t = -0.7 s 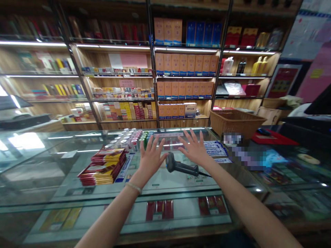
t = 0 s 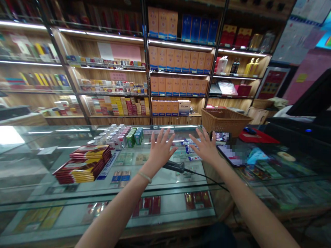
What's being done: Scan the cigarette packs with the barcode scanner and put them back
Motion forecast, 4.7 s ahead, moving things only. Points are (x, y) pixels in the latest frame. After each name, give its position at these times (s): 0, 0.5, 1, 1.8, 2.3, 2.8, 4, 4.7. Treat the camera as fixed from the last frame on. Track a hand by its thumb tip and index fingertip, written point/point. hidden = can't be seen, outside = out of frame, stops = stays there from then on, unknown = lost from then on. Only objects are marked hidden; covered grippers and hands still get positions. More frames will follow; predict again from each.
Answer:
long blue and white packet: (197, 158) (197, 158) (197, 158) (203, 157) (200, 150) (175, 142) (155, 141) (156, 142)
left hand: (177, 148)/(176, 135) (192, 149)/(190, 137) (195, 156)/(194, 146) (195, 160)/(193, 156) (190, 155)/(190, 153) (166, 146)/(166, 144) (149, 142)/(146, 144) (150, 146)/(150, 137)
right hand: (190, 146)/(189, 135) (203, 148)/(202, 139) (210, 155)/(209, 148) (211, 159)/(211, 157) (210, 152)/(211, 153) (189, 142)/(190, 143) (165, 142)/(165, 136) (165, 143)/(166, 139)

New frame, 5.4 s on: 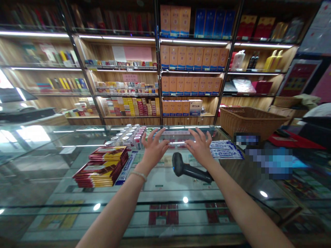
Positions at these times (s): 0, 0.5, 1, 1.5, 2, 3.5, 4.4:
black handheld barcode scanner: (189, 169) (189, 169) (189, 169) (189, 169) (186, 168) (190, 160) (186, 166)
long blue and white packet: (177, 143) (177, 144) (178, 145) (176, 143) (179, 143) (173, 138) (173, 137)
left hand: (169, 145)/(169, 145) (170, 145)/(169, 146) (172, 147)/(172, 141) (169, 146)/(169, 141) (168, 146)/(169, 141) (161, 144)/(161, 138) (161, 144)/(162, 139)
right hand: (185, 145)/(186, 144) (186, 146)/(185, 141) (184, 146)/(184, 141) (178, 157)/(180, 140) (182, 175)/(183, 158) (189, 165)/(189, 154) (186, 171)/(186, 163)

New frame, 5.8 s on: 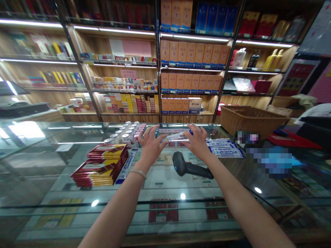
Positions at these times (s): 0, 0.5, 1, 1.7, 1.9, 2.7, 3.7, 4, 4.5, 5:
long blue and white packet: (175, 137) (177, 139) (178, 140) (175, 137) (172, 142) (131, 160) (130, 164) stops
left hand: (165, 142)/(166, 137) (168, 142)/(169, 140) (170, 145)/(170, 139) (166, 143)/(166, 139) (163, 147)/(162, 143) (130, 169)/(125, 168) (132, 174)/(125, 167) (133, 173)/(125, 157) (141, 164)/(136, 148) (172, 148)/(167, 134)
right hand: (184, 140)/(184, 135) (185, 137)/(185, 137) (187, 137)/(185, 139) (184, 140)/(183, 133) (183, 142)/(181, 136) (144, 151)/(138, 149) (136, 157)/(134, 156) (136, 156)/(132, 147) (151, 149)/(147, 138) (188, 141)/(185, 130)

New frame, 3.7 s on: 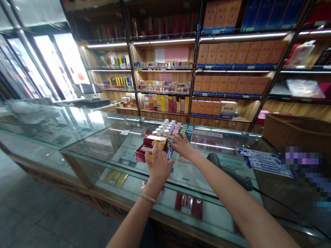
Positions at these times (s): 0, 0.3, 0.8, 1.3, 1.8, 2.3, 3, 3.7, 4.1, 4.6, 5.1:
long blue and white packet: (272, 170) (272, 170) (272, 170) (272, 170) (272, 170) (272, 170) (272, 170) (274, 159) (279, 153) (260, 146) (229, 140)
left hand: (172, 159)/(167, 153) (172, 158)/(168, 144) (181, 153)/(178, 139) (209, 145)/(206, 133) (239, 146)/(237, 134) (253, 152)/(254, 142) (252, 159)/(252, 151) (250, 158)/(250, 155) (251, 155)/(251, 151) (235, 145)/(235, 144) (209, 139)/(210, 139)
right hand: (173, 147)/(171, 146) (174, 146)/(172, 138) (188, 143)/(186, 133) (225, 142)/(223, 132) (266, 149)/(265, 139) (284, 156)/(283, 147) (284, 165)/(279, 154) (286, 165)/(282, 162) (289, 159)/(286, 159) (270, 148)/(269, 148) (241, 141)/(239, 141)

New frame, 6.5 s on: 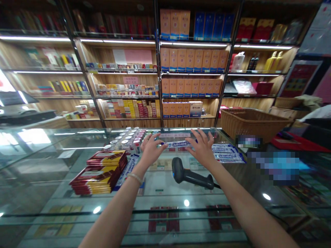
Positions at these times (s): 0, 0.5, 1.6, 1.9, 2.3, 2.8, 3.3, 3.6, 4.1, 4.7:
black handheld barcode scanner: (189, 176) (189, 176) (189, 176) (189, 176) (189, 176) (189, 176) (185, 176) (185, 174) (190, 168) (192, 167)
left hand: (166, 144)/(165, 145) (170, 150)/(166, 139) (169, 148)/(167, 150) (170, 149)/(169, 147) (172, 151)/(171, 146) (166, 148)/(165, 144) (164, 148)/(164, 144) (164, 148)/(165, 144) (163, 146)/(163, 142) (162, 145)/(162, 142)
right hand: (187, 147)/(186, 140) (187, 146)/(187, 142) (184, 149)/(184, 143) (186, 148)/(186, 144) (185, 148)/(185, 144) (182, 162)/(183, 146) (179, 186)/(183, 159) (183, 180)/(187, 172) (190, 175)/(191, 168) (192, 175)/(193, 166)

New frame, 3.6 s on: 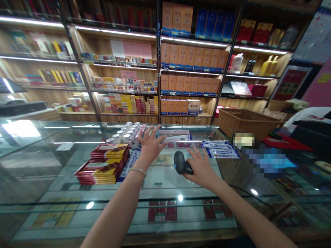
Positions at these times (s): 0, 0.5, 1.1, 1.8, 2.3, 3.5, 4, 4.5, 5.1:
black handheld barcode scanner: (186, 167) (191, 161) (193, 160) (190, 157) (187, 160) (190, 166) stops
right hand: (183, 173)/(186, 165) (191, 168)/(191, 162) (192, 168)/(193, 160) (190, 162)/(190, 156) (186, 166)/(189, 159) (182, 145)/(182, 136) (186, 145)/(185, 138) (186, 145)/(186, 141) (186, 144)/(186, 144)

